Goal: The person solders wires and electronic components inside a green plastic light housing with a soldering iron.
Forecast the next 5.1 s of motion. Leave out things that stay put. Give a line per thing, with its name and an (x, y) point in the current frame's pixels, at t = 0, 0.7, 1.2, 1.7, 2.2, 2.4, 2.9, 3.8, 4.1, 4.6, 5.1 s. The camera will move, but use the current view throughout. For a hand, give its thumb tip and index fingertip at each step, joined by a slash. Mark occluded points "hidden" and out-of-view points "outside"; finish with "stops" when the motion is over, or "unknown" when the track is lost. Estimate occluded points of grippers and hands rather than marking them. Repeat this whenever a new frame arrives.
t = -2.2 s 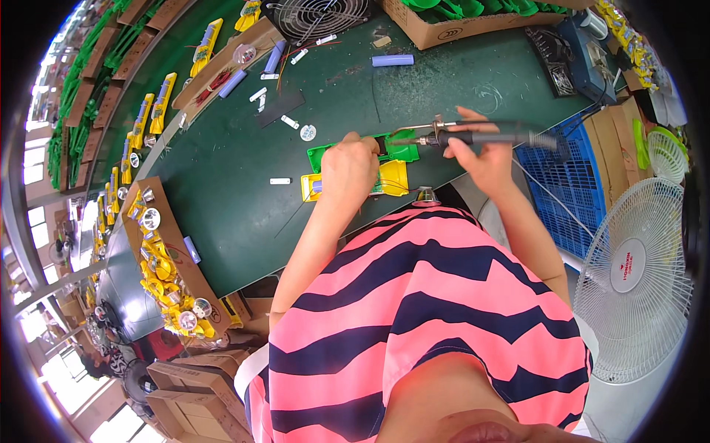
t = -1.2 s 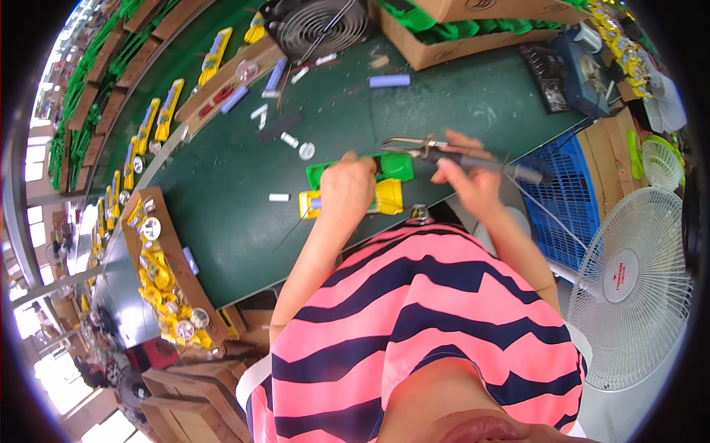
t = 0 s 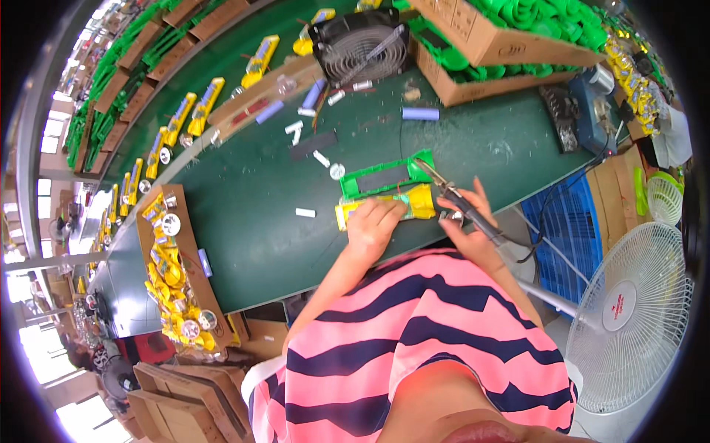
soldering iron with solder feeder: (464, 207) (474, 231) (472, 226) (477, 226) (480, 232) (478, 230) (482, 230) (475, 230) (481, 224) (516, 214) (540, 188)
yellow flashlight housing half with battery and circuit board: (385, 206) (386, 208) (386, 207) (386, 208) (383, 210) (383, 210) (384, 207) (383, 207) (382, 207) (384, 209) (394, 195)
left hand: (396, 213)/(402, 205) (389, 218)/(387, 217) (388, 217)/(388, 216) (387, 215)/(386, 212) (383, 234)/(374, 236) (334, 238)/(332, 230) (387, 230)/(395, 213) (388, 237)/(396, 215) (388, 234)/(395, 216) (339, 183)/(343, 164) (366, 222)/(341, 208)
right hand: (443, 220)/(448, 205) (457, 231)/(464, 219) (456, 227)/(464, 215) (466, 225)/(469, 213) (464, 232)/(469, 219) (463, 231)/(469, 218) (468, 230)/(473, 216) (457, 230)/(461, 220) (466, 224)/(468, 215) (506, 209)/(513, 198) (530, 183)/(538, 175)

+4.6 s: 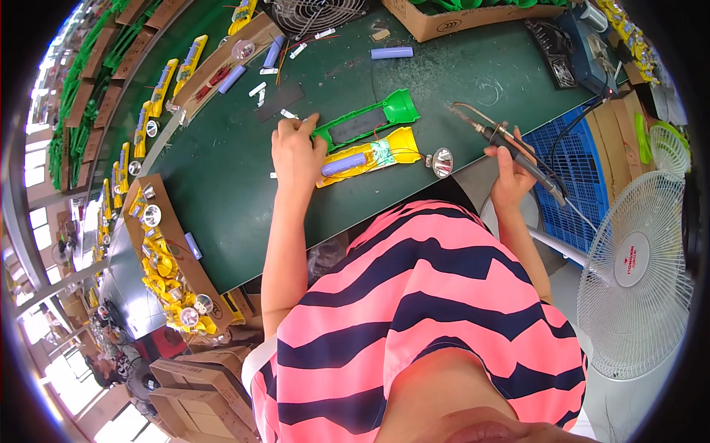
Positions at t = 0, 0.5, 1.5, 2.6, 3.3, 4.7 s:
soldering iron with solder feeder: (513, 153) (536, 125) (549, 121) hidden (447, 126) (434, 137)
green flashlight housing half: (363, 123) (357, 130) outside outside hidden hidden
yellow flashlight housing half with battery and circuit board: (366, 158) (375, 143) outside outside hidden hidden
green flashlight housing half: hidden hidden hidden hidden (390, 147) (369, 151)
yellow flashlight housing half with battery and circuit board: hidden hidden outside (344, 171) (359, 178) (359, 178)
left hand: (314, 138)/(316, 118) (348, 175)/(318, 164) outside (393, 189)/(394, 161) (355, 145)/(351, 135) (349, 152)/(349, 155)
right hand: (500, 148)/(506, 135) (525, 119)/(532, 111) (542, 118)/(546, 111) unknown

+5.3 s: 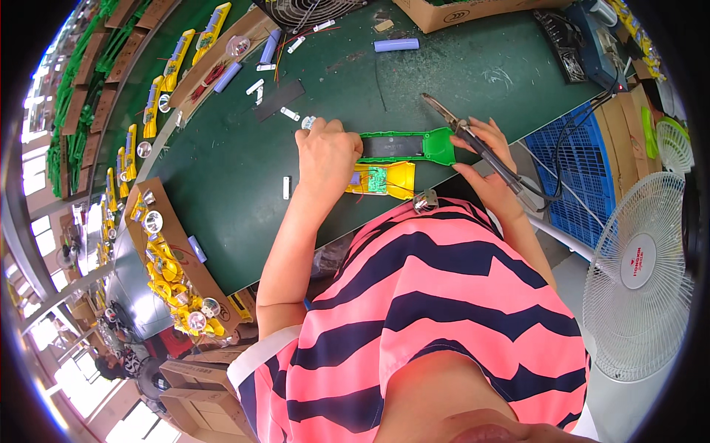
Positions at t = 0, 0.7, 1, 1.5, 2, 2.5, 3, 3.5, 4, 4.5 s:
soldering iron with solder feeder: (475, 143) (466, 145) (462, 141) (459, 151) (471, 130) (479, 142) (432, 169) (448, 135) (487, 174) (480, 172)
green flashlight housing half: (397, 146) (399, 145) (398, 146) (379, 147) (380, 146) (380, 147) (383, 140) (379, 121) stops
yellow flashlight housing half with battery and circuit board: (366, 179) (366, 179) (366, 179) (366, 179) (366, 179) (366, 179) (375, 177) (380, 162) stops
left hand: (351, 152)/(354, 152) (380, 147)/(380, 138) (397, 170)/(396, 164) (381, 151)/(383, 150) (380, 148)/(381, 148) (379, 148)/(382, 148) (372, 146)/(378, 138) (394, 167)/(393, 163) (388, 164)/(384, 161) (387, 164)/(384, 162)
right hand: (458, 163)/(466, 136) (449, 168)/(459, 133) (448, 166)/(457, 130) (442, 165)/(444, 140) (452, 137)/(450, 128) (461, 148)/(461, 135) (413, 198)/(422, 146) (432, 174)/(429, 127) (470, 178)/(475, 163) (465, 172)/(468, 159)

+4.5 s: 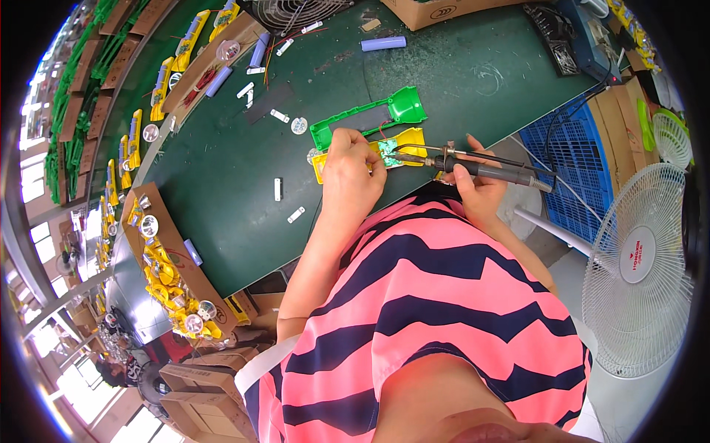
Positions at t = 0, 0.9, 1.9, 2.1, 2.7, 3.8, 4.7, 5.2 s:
soldering iron with solder feeder: (472, 167) (479, 170) (477, 171) (477, 172) (473, 171) (541, 134) (553, 132) (610, 35)
green flashlight housing half: (366, 119) (366, 119) (366, 119) (366, 119) (366, 119) (365, 144) outside outside
yellow flashlight housing half with battery and circuit board: (369, 155) (371, 155) (370, 153) (370, 152) (370, 153) (372, 157) outside outside
left hand: (376, 162)/(373, 161) (373, 177)/(362, 179) (375, 181)/(384, 167) (375, 179)/(385, 166) (376, 178)/(384, 165) (353, 190)/(328, 171) outside outside
right hand: (456, 168)/(458, 154) (465, 169)/(468, 154) (463, 171)/(465, 158) (461, 173)/(464, 159) (458, 173)/(463, 160) (535, 130)/(538, 121) (546, 123)/(548, 118) (597, 27)/(604, 12)

